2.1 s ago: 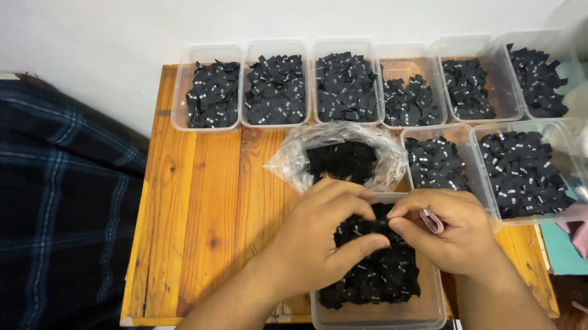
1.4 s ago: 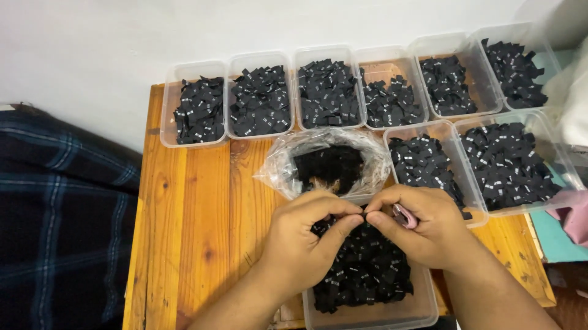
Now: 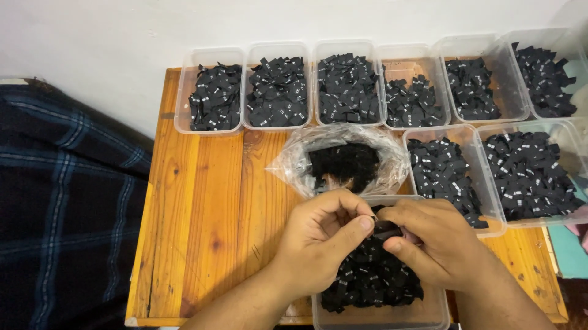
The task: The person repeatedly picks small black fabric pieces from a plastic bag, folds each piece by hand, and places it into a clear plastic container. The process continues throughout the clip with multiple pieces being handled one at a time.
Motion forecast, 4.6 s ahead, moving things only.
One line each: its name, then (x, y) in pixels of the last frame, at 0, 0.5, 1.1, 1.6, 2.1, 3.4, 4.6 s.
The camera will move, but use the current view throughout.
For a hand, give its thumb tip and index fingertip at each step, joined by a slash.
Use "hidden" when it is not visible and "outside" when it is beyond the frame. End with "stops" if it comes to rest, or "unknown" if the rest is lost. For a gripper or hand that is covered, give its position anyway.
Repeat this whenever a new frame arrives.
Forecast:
pink thread snips: (395, 229) (393, 228) (397, 220) (398, 220) (411, 219) stops
small black fabric label: (376, 220) (376, 220) (375, 216) (379, 219) (375, 211) (369, 208) (370, 209)
left hand: (370, 219)/(372, 225) (371, 219)/(373, 225) (368, 215)/(374, 213) (375, 220)/(378, 217) (370, 216)/(370, 207) stops
right hand: (388, 241)/(378, 225) (389, 238)/(379, 228) (391, 227)/(381, 221) (392, 228)/(382, 222) (397, 226)/(384, 210) (396, 222)/(390, 204) (392, 223)/(389, 206)

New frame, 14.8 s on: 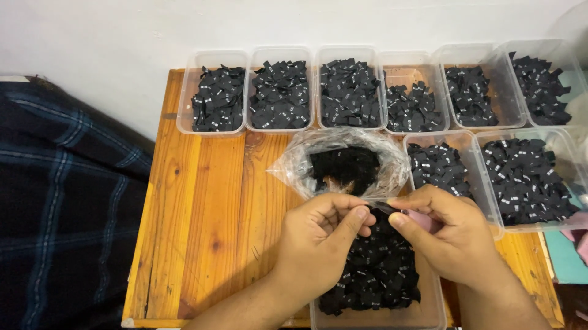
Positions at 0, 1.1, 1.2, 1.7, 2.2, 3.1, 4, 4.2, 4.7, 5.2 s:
pink thread snips: (418, 219) (418, 215) (420, 215) (434, 216) (424, 229) stops
small black fabric label: (372, 207) (380, 213) (386, 213) (394, 199) (387, 220) stops
left hand: (364, 210)/(369, 209) (365, 211)/(379, 204) (364, 216)/(384, 198) (379, 236)/(393, 197) (383, 227)/(390, 220) (382, 226)/(382, 219) stops
right hand: (396, 218)/(392, 208) (399, 216)/(399, 196) (402, 216)/(402, 195) (402, 216)/(401, 211) (389, 226)/(394, 228) (391, 225)/(392, 223) stops

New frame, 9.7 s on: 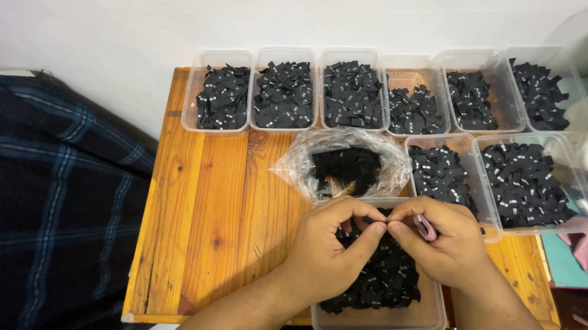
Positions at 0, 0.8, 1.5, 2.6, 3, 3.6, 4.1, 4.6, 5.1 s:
pink thread snips: (424, 227) (428, 227) (429, 224) (428, 224) (427, 223) (425, 215) (386, 183) (381, 192) (377, 193)
small black fabric label: (387, 218) (387, 221) (388, 217) (388, 218) (387, 218) (375, 204) (366, 177) (365, 180) (365, 185)
left hand: (382, 224)/(386, 223) (381, 223)/(386, 226) (368, 210)/(371, 211) (379, 219)/(383, 219) (383, 223)/(387, 220) (371, 210)/(368, 205) (359, 175)/(362, 167) (355, 182)/(358, 179) (358, 187)/(361, 183)
right hand: (391, 223)/(393, 224) (394, 226)/(395, 222) (398, 222)/(397, 220) (396, 222)/(398, 223) (393, 222)/(394, 219) (409, 220)/(394, 200) (388, 187)/(379, 202) (387, 202)/(379, 199) (383, 202)/(377, 203)

